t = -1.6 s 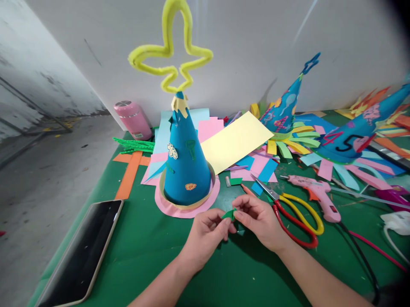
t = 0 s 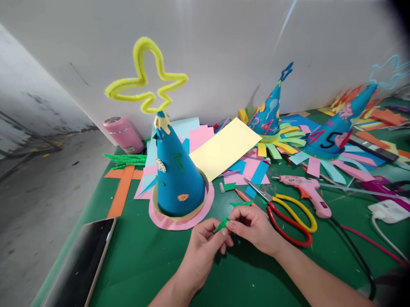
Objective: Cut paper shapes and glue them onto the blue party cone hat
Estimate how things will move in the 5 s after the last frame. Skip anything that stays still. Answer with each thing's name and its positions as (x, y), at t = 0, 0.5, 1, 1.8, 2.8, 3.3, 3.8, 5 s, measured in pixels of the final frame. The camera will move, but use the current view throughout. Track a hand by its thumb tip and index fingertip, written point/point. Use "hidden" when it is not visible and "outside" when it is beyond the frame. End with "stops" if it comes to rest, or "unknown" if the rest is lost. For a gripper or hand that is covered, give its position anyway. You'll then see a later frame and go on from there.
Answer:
left hand: (230, 229)/(227, 238) (224, 221)/(225, 231) (226, 222)/(224, 233) (228, 224)/(225, 237) (228, 228)/(229, 233) (230, 226)/(227, 240) (225, 224)/(225, 232) (230, 226)/(227, 233)
right hand: (227, 224)/(233, 230) (230, 228)/(230, 217) (234, 225)/(230, 228) (231, 225)/(225, 215) (230, 223)/(227, 221) (229, 222)/(226, 222) (227, 222)/(223, 221) (229, 220)/(235, 229)

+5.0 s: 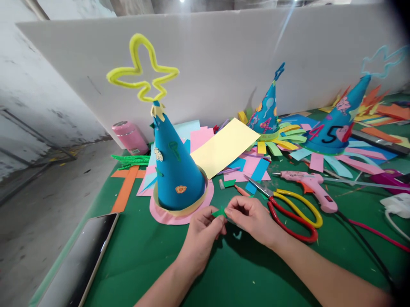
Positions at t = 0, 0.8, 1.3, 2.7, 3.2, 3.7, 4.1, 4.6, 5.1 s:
small green paper cutout: (220, 213) (222, 207) (225, 207) (227, 215) (224, 209) (225, 208) (225, 208) stops
left hand: (226, 217)/(223, 224) (229, 207)/(227, 222) (233, 211)/(230, 219) (233, 221)/(227, 227) (231, 215)/(225, 218) (230, 212)/(226, 219) stops
right hand: (226, 211)/(232, 221) (228, 204)/(234, 215) (230, 203)/(238, 214) (229, 206)/(238, 218) (229, 205)/(234, 216) (231, 207)/(236, 215) (230, 208)/(230, 210) (231, 213)/(232, 213) (229, 208)/(231, 210)

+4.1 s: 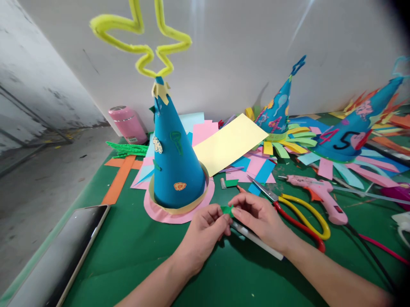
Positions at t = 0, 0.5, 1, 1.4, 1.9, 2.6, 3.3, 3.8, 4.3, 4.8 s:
left hand: (231, 215)/(226, 228) (228, 217)/(222, 227) (230, 214)/(226, 227) (229, 214)/(226, 230) (230, 214)/(229, 227) (228, 215)/(225, 227) (228, 218)/(224, 226) (226, 211)/(222, 226) (226, 206)/(226, 222) (228, 209)/(227, 221)
right hand: (233, 211)/(233, 213) (234, 217)/(235, 217) (232, 212)/(233, 213) (234, 213)/(236, 216) (234, 213)/(235, 215) (233, 215)/(233, 218) (238, 225)/(229, 227) (237, 226)/(230, 227) (230, 215)/(228, 208) (230, 206)/(230, 213)

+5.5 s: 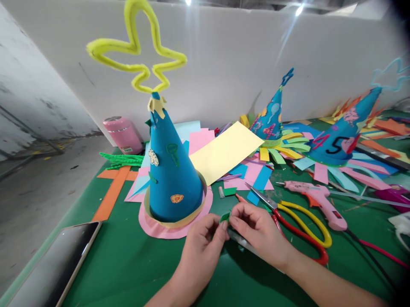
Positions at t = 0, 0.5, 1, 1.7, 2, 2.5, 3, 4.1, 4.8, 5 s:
left hand: (228, 223)/(227, 240) (228, 226)/(227, 242) (227, 228)/(230, 239) (229, 227)/(227, 242) (229, 227)/(228, 243) (229, 222)/(228, 244) (230, 222)/(230, 232) (227, 225)/(226, 243) (227, 221)/(226, 234) (225, 223)/(224, 234)
right hand: (230, 218)/(236, 227) (233, 221)/(238, 231) (233, 223)/(237, 232) (231, 222)/(235, 225) (230, 222)/(231, 225) (229, 217)/(233, 228) (232, 216)/(231, 229) (230, 217)/(242, 231) (234, 211)/(234, 229) (229, 217)/(233, 233)

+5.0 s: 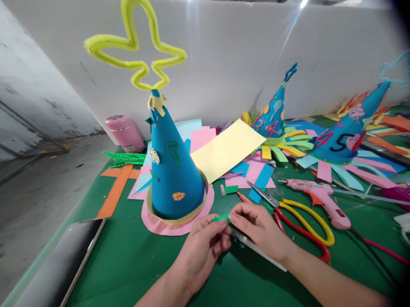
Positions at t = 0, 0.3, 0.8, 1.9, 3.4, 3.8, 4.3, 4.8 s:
small green paper cutout: (222, 218) (223, 219) (231, 219) (228, 217) stops
left hand: (227, 221)/(225, 231) (231, 221)/(229, 232) (244, 236)/(237, 237) (230, 224)/(227, 234) (226, 216)/(225, 231) (225, 220)/(222, 233) (224, 218)/(227, 233) (230, 219)/(223, 231)
right hand: (230, 215)/(234, 230) (230, 216)/(234, 232) (237, 211)/(247, 227) (234, 214)/(241, 227) (231, 216)/(240, 229) (231, 218)/(241, 230) (232, 215)/(241, 228) (231, 217)/(238, 230)

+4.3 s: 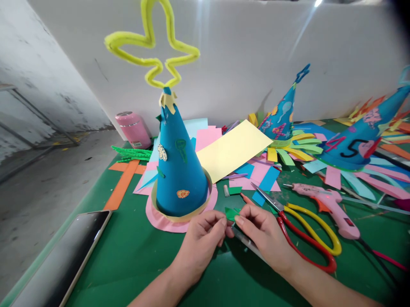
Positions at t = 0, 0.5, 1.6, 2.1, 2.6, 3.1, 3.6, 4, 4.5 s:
small green paper cutout: (231, 214) (230, 216) (231, 217) (230, 235) (231, 235) (232, 235) (231, 229) (234, 225) (232, 221)
left hand: (227, 218)/(230, 233) (233, 219)/(226, 231) (233, 223)/(226, 231) (230, 222)/(231, 235) (231, 226)/(226, 236) (233, 227)/(228, 238) (230, 225)/(226, 235) (234, 223)/(227, 238) (230, 220)/(226, 236)
right hand: (235, 216)/(244, 229) (235, 217)/(241, 231) (236, 215)/(232, 215) (245, 231)/(234, 234) (238, 239)/(235, 237) (238, 241)/(235, 238) (240, 242)/(235, 242) (242, 239)/(238, 239) (238, 230)/(238, 233)

